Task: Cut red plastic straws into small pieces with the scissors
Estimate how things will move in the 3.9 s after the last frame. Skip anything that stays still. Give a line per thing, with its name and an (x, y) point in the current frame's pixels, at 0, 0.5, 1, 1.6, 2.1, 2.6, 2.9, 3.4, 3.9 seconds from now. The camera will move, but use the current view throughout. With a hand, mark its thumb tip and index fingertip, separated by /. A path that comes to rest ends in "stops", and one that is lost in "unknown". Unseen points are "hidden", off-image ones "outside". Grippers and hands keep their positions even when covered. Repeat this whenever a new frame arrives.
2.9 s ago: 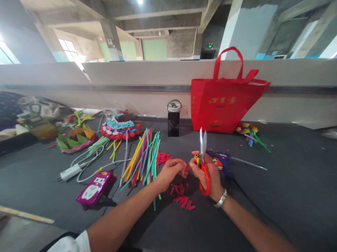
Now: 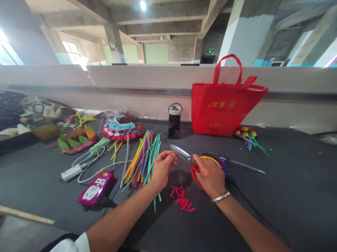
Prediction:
scissors with red and yellow handles: (193, 161) (194, 161) (193, 162) (197, 161) (199, 163) (202, 164) (192, 166) (190, 167) (190, 167)
short red straw piece: (175, 153) (173, 151) (174, 154) (181, 158) (189, 169) (190, 168) (181, 158) (179, 156) (179, 156)
left hand: (175, 154)/(175, 155) (173, 153)/(173, 155) (176, 155)/(176, 157) (183, 160)/(183, 162) (189, 170)/(189, 173) (191, 169)/(188, 170) (181, 160)/(180, 160) (179, 158)/(178, 158) (179, 158)/(177, 158)
right hand: (198, 168)/(193, 156) (197, 166)/(193, 156) (198, 165)/(192, 157) (194, 164)/(195, 156) (192, 167)/(192, 157) (192, 165)/(194, 157) (191, 169)/(190, 158) (191, 172)/(187, 162) (191, 173)/(187, 163)

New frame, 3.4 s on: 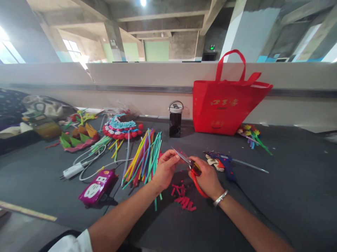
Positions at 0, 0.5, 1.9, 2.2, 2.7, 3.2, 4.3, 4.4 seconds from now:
scissors with red and yellow handles: (191, 165) (191, 165) (197, 161) (198, 160) (201, 159) (199, 158) (190, 165) (189, 165)
short red straw piece: (180, 155) (180, 154) (180, 153) (176, 152) (171, 157) hidden hidden hidden
left hand: (180, 157)/(178, 156) (180, 157)/(178, 156) (181, 156)/(180, 156) (177, 153)/(176, 155) (168, 154)/(172, 153) (178, 181)/(180, 184) (179, 154)/(177, 155) (180, 155)/(177, 156)
right hand: (192, 171)/(188, 160) (192, 171)/(188, 161) (193, 163)/(193, 159) (194, 162)/(194, 158) (196, 161)/(195, 156) (195, 161)/(195, 156) (191, 170)/(188, 160) (191, 171)/(187, 161)

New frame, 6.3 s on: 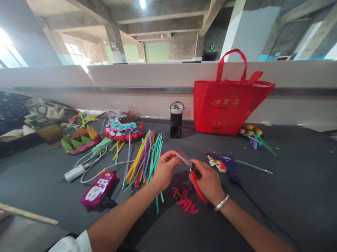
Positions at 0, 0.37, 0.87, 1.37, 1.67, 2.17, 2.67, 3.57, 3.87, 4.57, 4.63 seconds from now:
scissors with red and yellow handles: (191, 167) (191, 167) (195, 166) (200, 166) (203, 164) (197, 166) (192, 166) stops
short red straw piece: (180, 153) (180, 154) (180, 156) (191, 169) (191, 169) (183, 155) (182, 154) (183, 155) stops
left hand: (181, 159)/(180, 160) (182, 159)/(180, 159) (181, 157)/(180, 157) (190, 172)/(191, 173) (189, 168)/(190, 171) (183, 159)/(183, 160) (182, 157)/(182, 160) (183, 158)/(182, 160) stops
right hand: (194, 173)/(189, 162) (194, 172)/(189, 163) (193, 169)/(192, 162) (193, 167)/(193, 159) (196, 166)/(194, 159) (195, 168)/(195, 158) (194, 173)/(190, 161) stops

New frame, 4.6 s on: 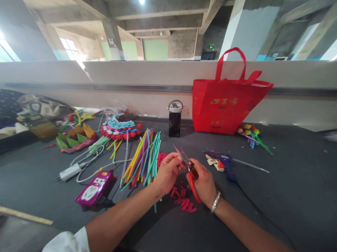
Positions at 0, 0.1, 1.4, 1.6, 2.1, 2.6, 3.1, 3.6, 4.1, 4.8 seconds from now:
scissors with red and yellow handles: (189, 167) (189, 167) (189, 167) (194, 165) (201, 163) (201, 164) (200, 164) (188, 170) stops
short red straw piece: (182, 156) (183, 156) (183, 157) (182, 157) (190, 167) (190, 170) (183, 159) (182, 157) (182, 157) (183, 159)
left hand: (182, 158)/(182, 160) (183, 158)/(182, 160) (183, 159)/(182, 159) (183, 159)/(182, 160) (189, 170)/(189, 172) (190, 170)/(189, 171) (185, 163)/(183, 164) (182, 159)/(182, 163) stops
right hand: (190, 172)/(187, 161) (190, 172)/(188, 161) (190, 172)/(187, 163) (191, 168)/(190, 161) (193, 165)/(194, 157) unknown

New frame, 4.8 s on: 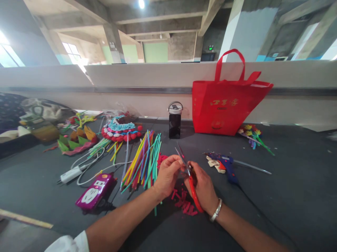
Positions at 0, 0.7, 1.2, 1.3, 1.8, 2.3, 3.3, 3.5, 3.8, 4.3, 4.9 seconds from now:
scissors with red and yellow handles: (189, 172) (189, 172) (191, 171) (193, 169) (203, 167) (203, 163) (190, 169) (190, 169) (190, 169) (193, 168) (205, 159)
short red straw piece: (183, 161) (184, 161) (184, 161) (183, 161) (189, 169) (190, 169) (184, 160) (183, 160) (184, 160) (182, 157) (174, 154)
left hand: (183, 161)/(182, 164) (184, 162)/(183, 164) (184, 162)/(184, 164) (183, 162)/(183, 164) (187, 170)/(187, 172) (189, 172)/(189, 172) (184, 162)/(183, 161) (184, 162)/(183, 162) (184, 162)/(183, 162) (182, 159)/(181, 161) (173, 155)/(174, 157)
right hand: (189, 177)/(186, 165) (189, 177)/(186, 165) (189, 175)/(186, 166) (190, 172)/(189, 164) (192, 169)/(195, 157) (192, 167)/(194, 158) (192, 175)/(189, 162) (191, 175)/(188, 163) (191, 175)/(188, 162) (191, 171)/(190, 162) (199, 161)/(198, 157)

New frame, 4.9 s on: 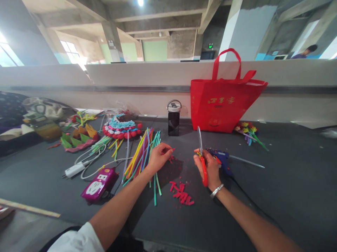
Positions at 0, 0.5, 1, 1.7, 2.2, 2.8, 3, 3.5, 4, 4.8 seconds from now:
scissors with red and yellow handles: (202, 154) (204, 152) (204, 152) (194, 159) (198, 159) (198, 159) (200, 158) (200, 156) (202, 155) (203, 154)
short red straw piece: (173, 150) (174, 158) hidden hidden hidden hidden hidden hidden hidden hidden
short red straw piece: (172, 186) (172, 186) (172, 186) (186, 168) (187, 165) (186, 165) (187, 164) (186, 164) (186, 161) (187, 161)
left hand: (172, 151)/(172, 152) (172, 158)/(175, 157) (171, 184)/(174, 185) (184, 167)/(183, 168) (188, 167)/(185, 169) (186, 162)/(185, 166) (187, 163)/(186, 169) (187, 165)/(186, 167) stops
right hand: (196, 156)/(195, 152) (197, 154)/(197, 151) (197, 154)/(197, 151) (188, 163)/(188, 155) (191, 160)/(190, 154) (191, 161)/(190, 154) (192, 160)/(191, 154) (190, 161)/(191, 154) (192, 158)/(194, 153) (191, 158)/(195, 152)

